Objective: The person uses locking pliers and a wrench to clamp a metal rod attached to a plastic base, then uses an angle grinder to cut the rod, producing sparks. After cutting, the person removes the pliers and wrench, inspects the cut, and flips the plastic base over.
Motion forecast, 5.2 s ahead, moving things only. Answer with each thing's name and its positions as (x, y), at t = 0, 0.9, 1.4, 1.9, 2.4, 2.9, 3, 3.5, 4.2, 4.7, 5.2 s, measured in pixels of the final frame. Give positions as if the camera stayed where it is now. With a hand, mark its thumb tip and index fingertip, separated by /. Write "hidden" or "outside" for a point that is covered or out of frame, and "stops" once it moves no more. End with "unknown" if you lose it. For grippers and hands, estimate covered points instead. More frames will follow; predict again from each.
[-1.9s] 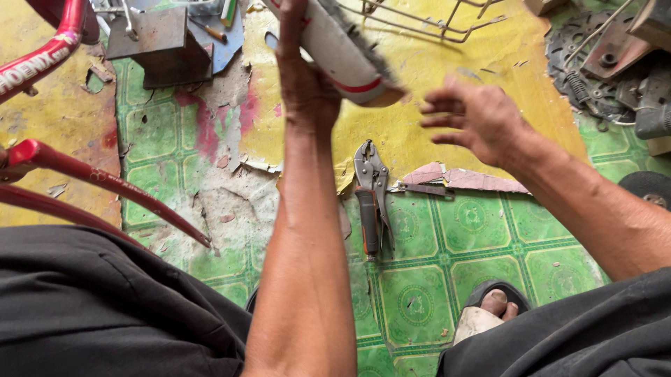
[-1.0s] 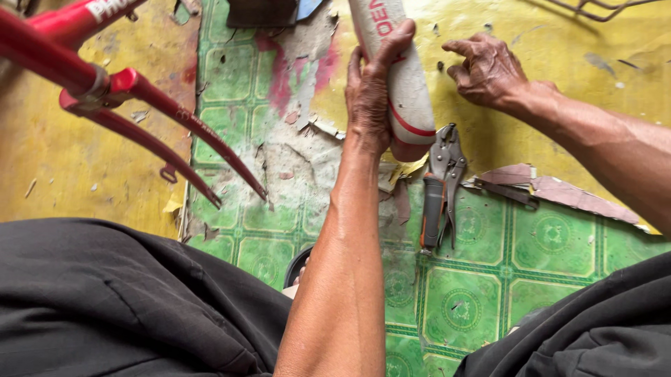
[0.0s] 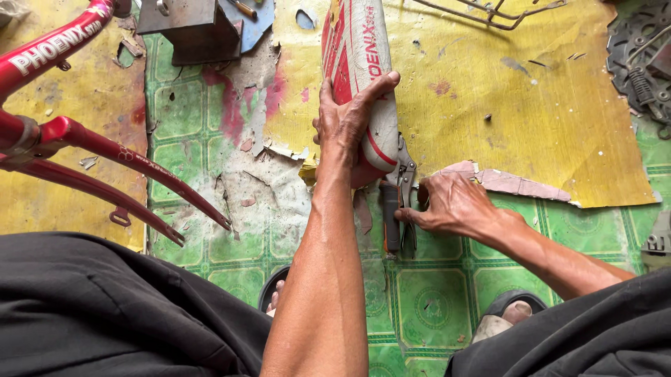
red and white padded bicycle seat with black plastic base: (359, 79) (367, 80) (362, 80) (409, 68) (422, 70) (432, 79) (434, 80) (440, 81) (426, 79) (410, 77) (406, 79)
left hand: (394, 85)/(321, 78) (404, 91)/(329, 77) (331, 66)/(356, 61) (378, 40)/(415, 35) (412, 42)/(438, 46) (422, 47)/(447, 45) (426, 46)/(451, 47) (428, 47)/(454, 47) (413, 47)/(437, 41) (354, 54)/(394, 48) (327, 59)/(385, 47)
right hand: (397, 217)/(427, 205) (397, 200)/(428, 193) (492, 123)/(494, 116) (439, 95)/(439, 84) (441, 101)/(444, 96) (453, 105)/(453, 97) (454, 105)/(455, 99) (461, 100)/(466, 101) (486, 88)/(482, 76) (502, 88)/(499, 88) (485, 74)/(482, 76)

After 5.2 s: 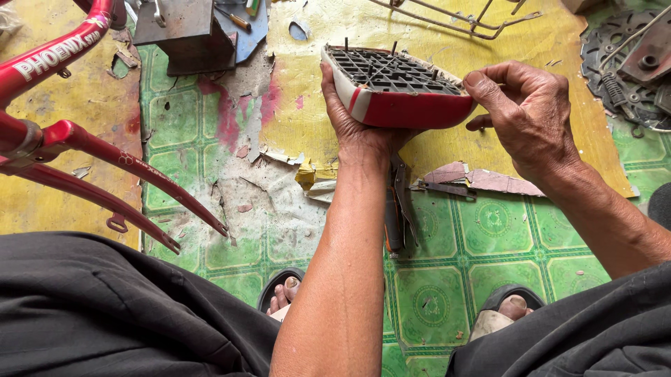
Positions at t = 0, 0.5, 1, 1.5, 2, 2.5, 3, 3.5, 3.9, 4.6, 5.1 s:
red and white padded bicycle seat with black plastic base: (396, 86) (389, 86) (442, 93) (462, 100) (521, 112) (429, 74) (439, 81) (380, 101) (386, 97) (434, 104) (438, 128)
left hand: (320, 68)/(375, 56) (323, 89)/(359, 75) (410, 89)/(439, 85) (445, 108)/(472, 116) (498, 96)/(489, 85) (389, 57)/(390, 82) (369, 73)/(378, 88) (409, 108)/(433, 98) (433, 107)/(471, 103) (404, 108)/(426, 120) (383, 104)/(374, 124)
right hand: (471, 79)/(468, 82) (468, 125)/(465, 105) (517, 44)/(518, 36) outside/(536, 3) (508, 19)/(503, 22) (486, 106)/(490, 90) (554, 29)/(528, 32) (440, 109)/(442, 66) (488, 64)/(522, 13) (507, 64)/(484, 77) (510, 84)/(474, 110)

